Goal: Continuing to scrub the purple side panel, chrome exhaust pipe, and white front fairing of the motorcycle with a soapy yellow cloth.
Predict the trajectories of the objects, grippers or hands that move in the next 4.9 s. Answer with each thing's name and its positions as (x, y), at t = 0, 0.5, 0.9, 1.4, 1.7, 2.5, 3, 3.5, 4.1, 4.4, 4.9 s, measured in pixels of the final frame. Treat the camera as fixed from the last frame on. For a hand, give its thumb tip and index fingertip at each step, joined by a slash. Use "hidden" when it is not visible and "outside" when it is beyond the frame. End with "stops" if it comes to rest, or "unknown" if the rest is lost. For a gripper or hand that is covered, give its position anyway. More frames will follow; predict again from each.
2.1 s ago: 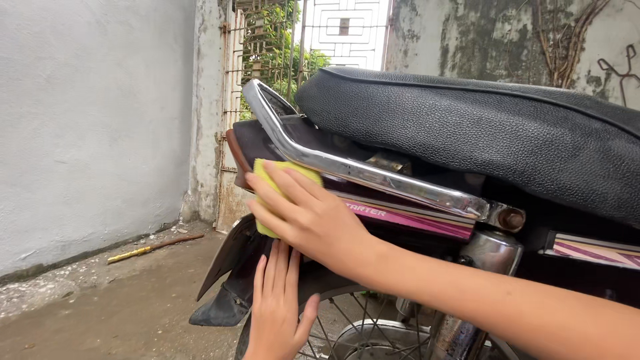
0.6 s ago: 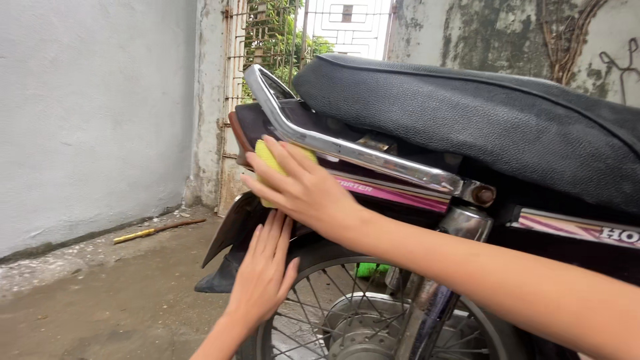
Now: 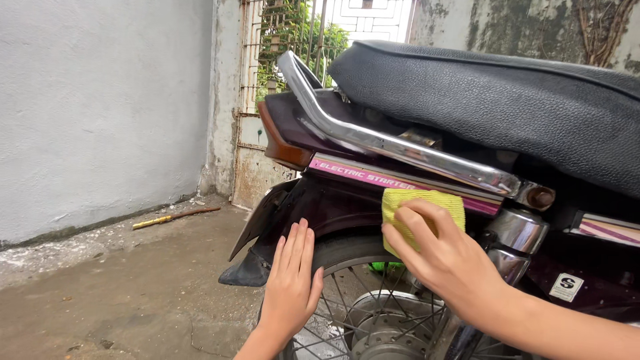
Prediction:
yellow cloth: (422, 218) (326, 220) (308, 231) (309, 232) (273, 258) (270, 264) (266, 258) (317, 231) (422, 242) (432, 250) (406, 211)
left hand: (321, 268)/(312, 231) (296, 276)/(285, 242) (289, 280)/(277, 246) (279, 284)/(272, 250) (269, 293)/(252, 257) (268, 297)/(246, 260) (265, 297)/(245, 257) (282, 277)/(272, 240) (350, 250)/(358, 207) (375, 263)/(399, 223) (347, 246)/(353, 207)
right hand: (423, 232)/(393, 224) (334, 237)/(297, 211) (307, 255)/(282, 219) (311, 242)/(296, 215) (272, 275)/(254, 254) (274, 277)/(249, 265) (264, 274)/(246, 254) (327, 238)/(295, 224) (439, 269)/(415, 215) (435, 263)/(439, 222) (402, 253)/(368, 193)

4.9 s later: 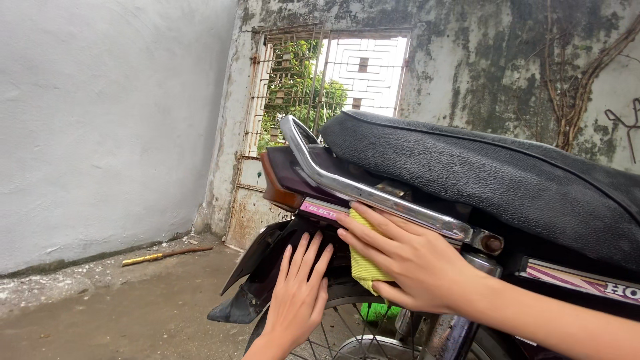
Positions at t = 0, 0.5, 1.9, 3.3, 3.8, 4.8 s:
yellow cloth: (371, 248) (330, 224) (330, 225) (350, 230) (352, 236) outside
left hand: (325, 280)/(332, 245) (304, 281)/(300, 245) (313, 270)/(305, 234) (337, 272)/(322, 230) (353, 248)/(339, 221) outside
right hand: (369, 286)/(339, 232) (339, 230)/(307, 213) (323, 269)/(303, 228) (358, 240)/(332, 232) (349, 244)/(340, 240) outside

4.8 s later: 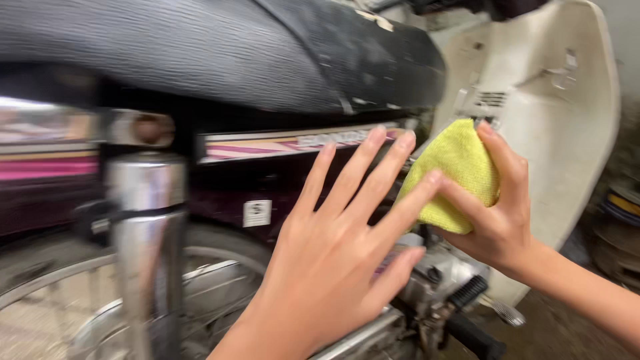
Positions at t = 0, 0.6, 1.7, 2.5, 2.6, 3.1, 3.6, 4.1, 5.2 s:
yellow cloth: (455, 178) (532, 170) (497, 225) (493, 214) (490, 225) (509, 215) (525, 199) (516, 201) (502, 225)
left hand: (418, 247)/(437, 174) (501, 186)/(505, 150) (494, 230)/(500, 186) (486, 232)/(490, 191) (477, 237)/(480, 203) (500, 231)/(497, 187) (494, 237)/(514, 194) (490, 245)/(487, 199) (485, 254)/(485, 216)
right hand: (423, 211)/(440, 176) (519, 184)/(531, 159) (488, 237)/(478, 209) (484, 227)/(480, 199) (479, 244)/(472, 215) (518, 231)/(490, 216) (509, 201)/(514, 173) (486, 214)/(504, 176) (484, 237)/(477, 206)

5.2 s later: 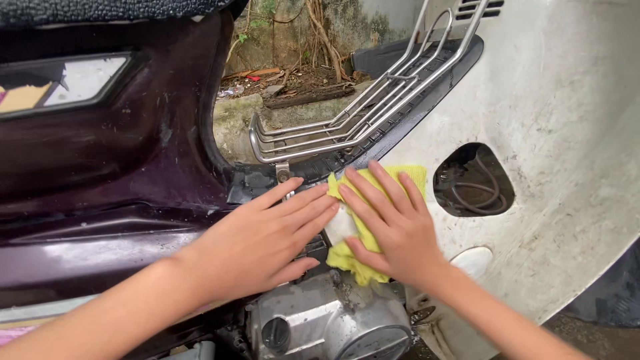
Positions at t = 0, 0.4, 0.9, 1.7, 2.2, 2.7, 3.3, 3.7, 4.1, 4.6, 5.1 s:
yellow cloth: (376, 220) (365, 221) (401, 211) (408, 189) (373, 219) (380, 217) (400, 193) (391, 204) (393, 206) (369, 215) (373, 219)
left hand: (321, 267)/(338, 206) (301, 249)/(330, 202) (313, 261)/(340, 199) (321, 264)/(332, 176) (323, 260)/(327, 172) (326, 262)/(325, 170) (322, 265)/(326, 176) (319, 264)/(330, 180) (316, 263)/(330, 182) stops
right hand: (344, 236)/(339, 188) (338, 245)/(342, 182) (384, 243)/(378, 182) (383, 212)/(393, 146) (352, 253)/(324, 214) (355, 272)/(341, 204) (356, 223)/(379, 148) (361, 246)/(355, 180) (365, 240)/(353, 182) (340, 254)/(321, 205) (348, 261)/(335, 190)

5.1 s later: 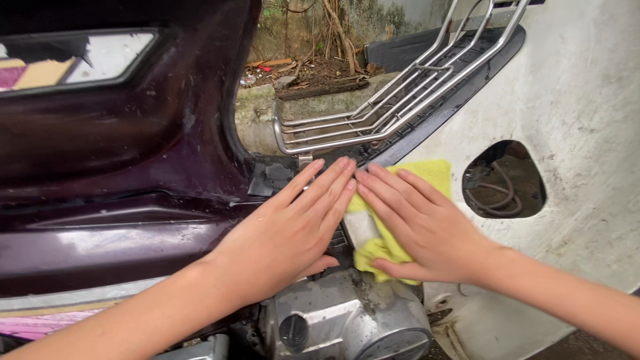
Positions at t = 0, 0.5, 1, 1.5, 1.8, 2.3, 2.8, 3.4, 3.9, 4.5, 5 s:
yellow cloth: (398, 218) (392, 215) (384, 211) (383, 223) (404, 225) (407, 215) (415, 189) (472, 140) (474, 128) (551, 51) (457, 132)
left hand: (337, 263)/(356, 182) (341, 262)/(356, 178) (343, 264)/(358, 177) (344, 262)/(354, 176) (340, 261)/(354, 175) (341, 263)/(355, 177) (342, 264)/(361, 188) (415, 243)/(415, 158) (420, 241)/(428, 159) (410, 235)/(421, 161) (411, 229)/(414, 162)
right hand: (369, 260)/(359, 186) (361, 228)/(374, 197) (389, 228)/(354, 200) (347, 256)/(345, 205) (388, 276)/(367, 225) (384, 252)/(370, 222) (404, 226)/(383, 193) (425, 180)/(415, 134) (435, 171)/(418, 126) (502, 87)/(513, 40) (432, 163)/(429, 122)

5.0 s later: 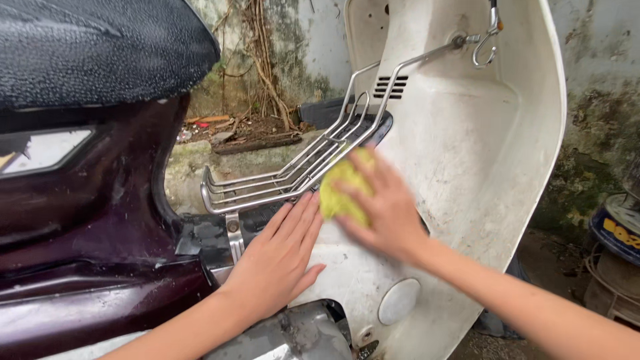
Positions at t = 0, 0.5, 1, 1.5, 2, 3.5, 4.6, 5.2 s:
yellow cloth: (350, 188) (350, 238) (374, 289) (438, 215) (452, 182) (426, 142) (425, 99) (374, 164)
left hand: (327, 269)/(323, 212) (330, 267)/(331, 212) (354, 289)/(374, 235) (375, 298)/(402, 254) (374, 245)/(376, 186) (372, 212)/(370, 159) (369, 220)/(361, 161) (374, 228)/(353, 160)
right hand: (336, 213)/(330, 182) (332, 271)/(323, 237) (364, 314)/(359, 277) (434, 217)/(462, 196) (450, 179)/(477, 158) (418, 155)/(437, 118) (412, 109)/(435, 75) (362, 182)/(359, 148)

